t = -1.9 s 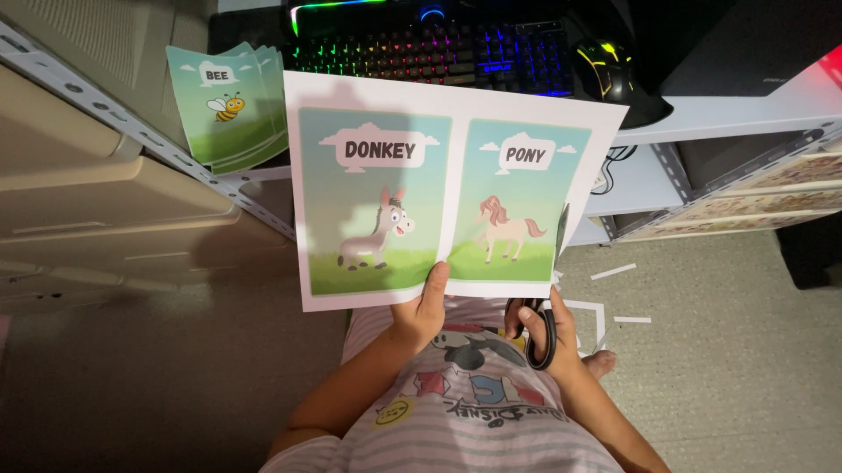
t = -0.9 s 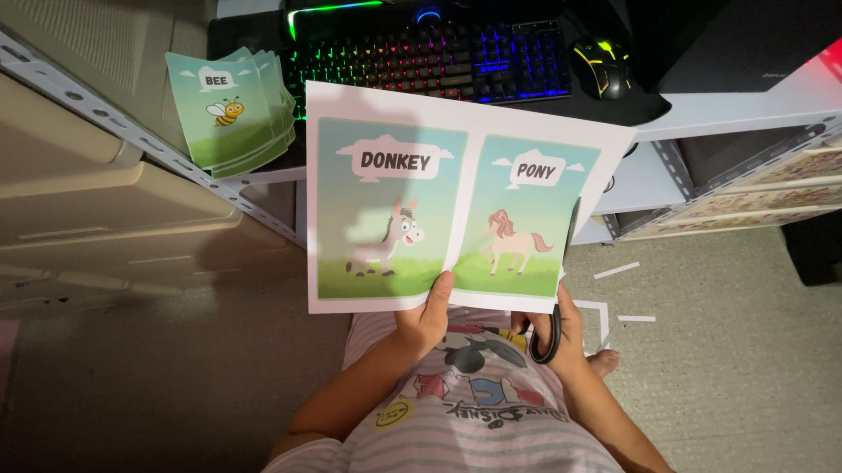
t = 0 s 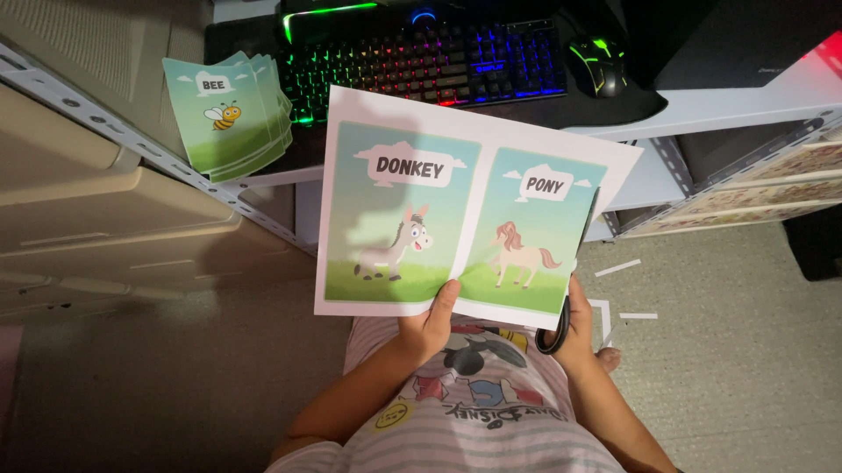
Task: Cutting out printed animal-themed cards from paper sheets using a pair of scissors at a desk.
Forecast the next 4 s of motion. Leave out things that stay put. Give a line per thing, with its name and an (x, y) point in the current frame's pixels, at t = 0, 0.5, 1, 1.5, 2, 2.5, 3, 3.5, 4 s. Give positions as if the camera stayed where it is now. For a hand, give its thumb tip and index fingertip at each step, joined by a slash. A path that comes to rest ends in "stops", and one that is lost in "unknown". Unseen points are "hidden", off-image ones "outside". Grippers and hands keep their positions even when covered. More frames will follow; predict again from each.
printed donkey and pony card sheet: (474, 210) (483, 216) (485, 215) (479, 195) (465, 198) (444, 179) (432, 172) (443, 174) (444, 178)
black-handled scissors: (568, 286) (584, 276) (583, 275) (585, 269) (544, 273) (545, 271) (562, 282) (569, 280) (574, 279)
left hand: (458, 287)/(432, 248) (462, 294)/(442, 254) (464, 291)/(444, 253) (454, 267)/(430, 232) (454, 255)/(415, 210) (447, 260)/(419, 221) (417, 260)/(397, 222) (433, 271)/(412, 238) (437, 275)/(415, 244)
right hand: (542, 300)/(544, 267) (550, 292)/(562, 257) (553, 286)/(561, 258) (557, 288)/(563, 266) (521, 291)/(517, 273) (522, 292)/(519, 269) (546, 318)/(535, 269) (555, 317)/(542, 270) (561, 314)/(548, 268)

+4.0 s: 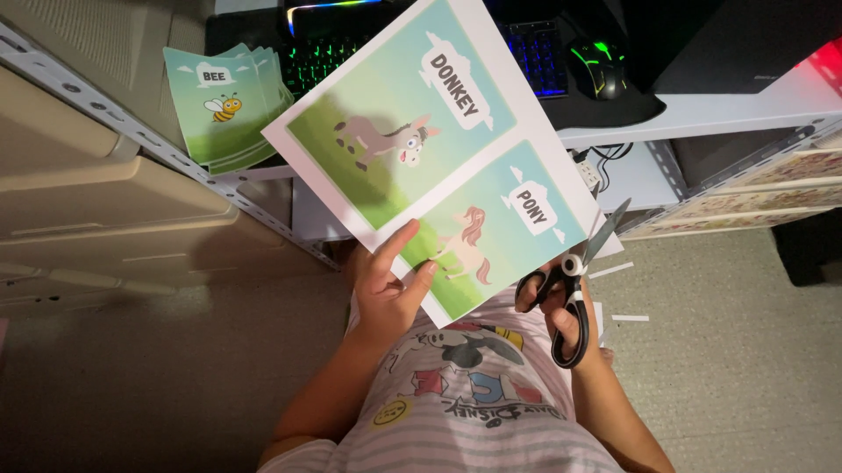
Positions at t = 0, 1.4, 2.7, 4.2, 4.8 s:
printed donkey and pony card sheet: (445, 172) (434, 165) (434, 145) (446, 147) (451, 152)
black-handled scissors: (571, 276) (557, 282) (543, 289) stops
left hand: (436, 269)/(415, 237) (413, 253)/(393, 223) (389, 224)/(370, 190) (413, 239)/(380, 196) (416, 244)/(387, 201)
right hand: (557, 310)/(545, 265) (550, 317)/(532, 271) (537, 326)/(518, 288) (528, 317)/(516, 285) (526, 312)/(519, 287)

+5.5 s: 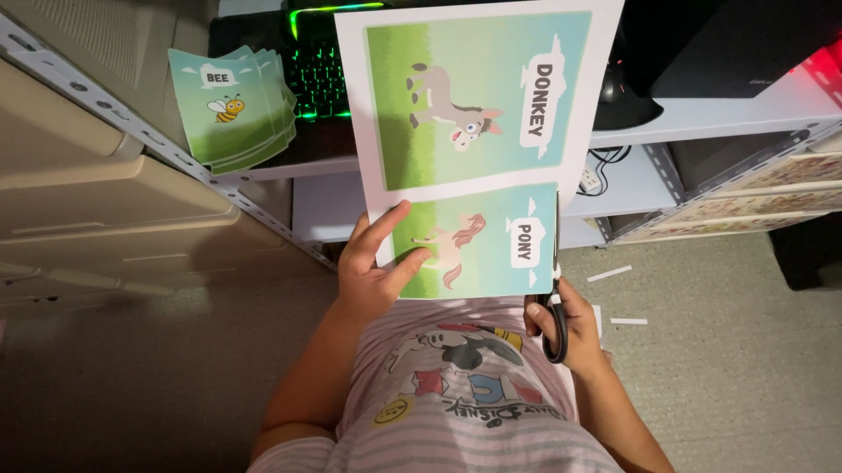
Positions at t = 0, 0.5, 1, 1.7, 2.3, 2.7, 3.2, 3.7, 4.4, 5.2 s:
printed donkey and pony card sheet: (470, 166) (482, 174) (458, 164) (506, 211) (464, 166) (443, 140) (457, 156) stops
black-handled scissors: (554, 284) (559, 281) (543, 278) (625, 224) (601, 216) (491, 300) (505, 270) (501, 270) (505, 271) (512, 267)
left hand: (428, 253)/(403, 206) (425, 257)/(405, 215) (416, 245)/(393, 195) (416, 253)/(417, 191) (413, 219)/(401, 210) (391, 222)/(380, 205) (407, 243)/(389, 233) (409, 246)/(391, 234) (410, 246)/(392, 236) (418, 254)/(398, 236)
right hand: (530, 305)/(527, 299) (533, 304)/(532, 296) (524, 308)/(528, 295) (581, 235)/(592, 238) (549, 236)/(565, 216) (496, 339)/(466, 304) (510, 310)/(477, 262) (505, 311)/(480, 283) (505, 312)/(483, 281) (512, 309)/(495, 301)

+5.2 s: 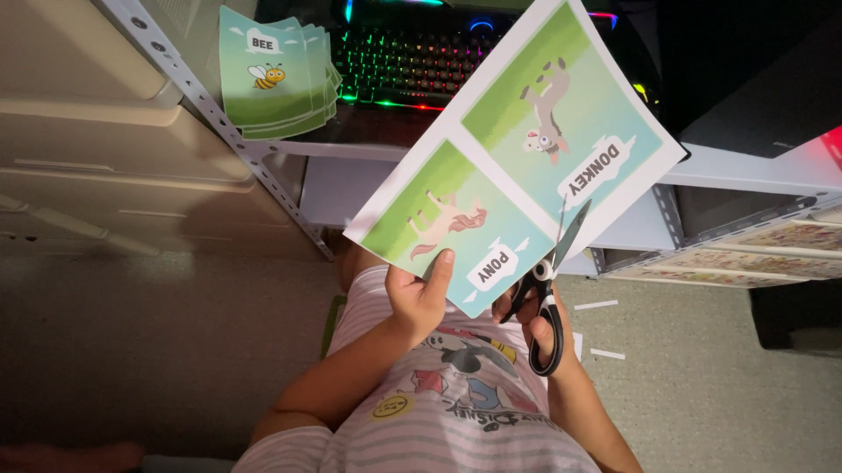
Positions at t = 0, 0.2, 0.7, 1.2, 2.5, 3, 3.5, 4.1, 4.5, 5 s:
black-handled scissors: (542, 282) (539, 283) (541, 281) (539, 283) (528, 293) (524, 297) stops
left hand: (452, 254)/(434, 233) (450, 252)/(431, 229) (453, 254)/(433, 228) (450, 253)/(429, 229) (434, 219)/(398, 192) (432, 214)/(371, 174) (453, 219)/(432, 182) stops
right hand: (538, 323)/(519, 313) (534, 323)/(519, 313) (529, 321)/(516, 303) (537, 318)/(514, 286) (530, 336)/(503, 292) (526, 344)/(499, 298) (533, 346)/(500, 299) (541, 344)/(498, 302) (538, 341)/(497, 303) (535, 339)/(498, 305)

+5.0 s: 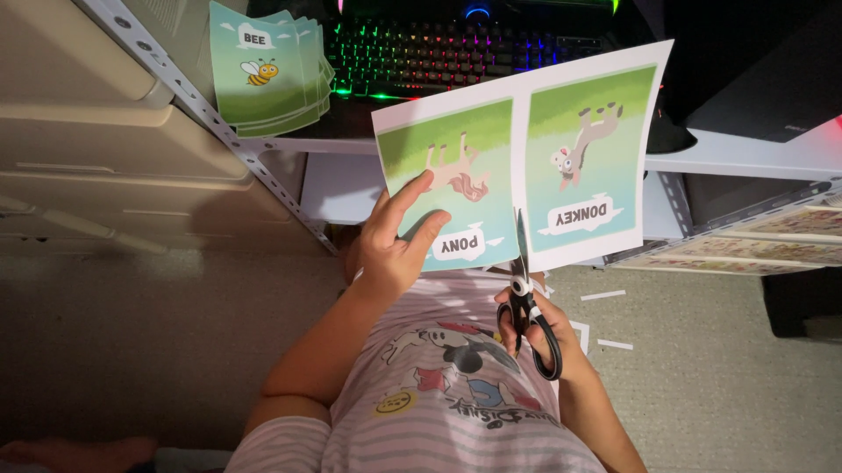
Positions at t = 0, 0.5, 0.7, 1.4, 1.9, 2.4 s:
printed donkey and pony card sheet: (520, 167) (521, 169) (521, 168) (531, 187) (542, 201) (538, 198)
left hand: (447, 217)/(426, 180) (447, 218)/(427, 181) (445, 218)/(427, 181) (453, 227)/(436, 191) (465, 238)/(449, 198) (464, 240)/(448, 200)
right hand: (534, 334)/(498, 299) (528, 333)/(499, 299) (524, 332)/(500, 301) (514, 320)/(498, 296) (511, 316)/(503, 281) (511, 311)/(504, 284)

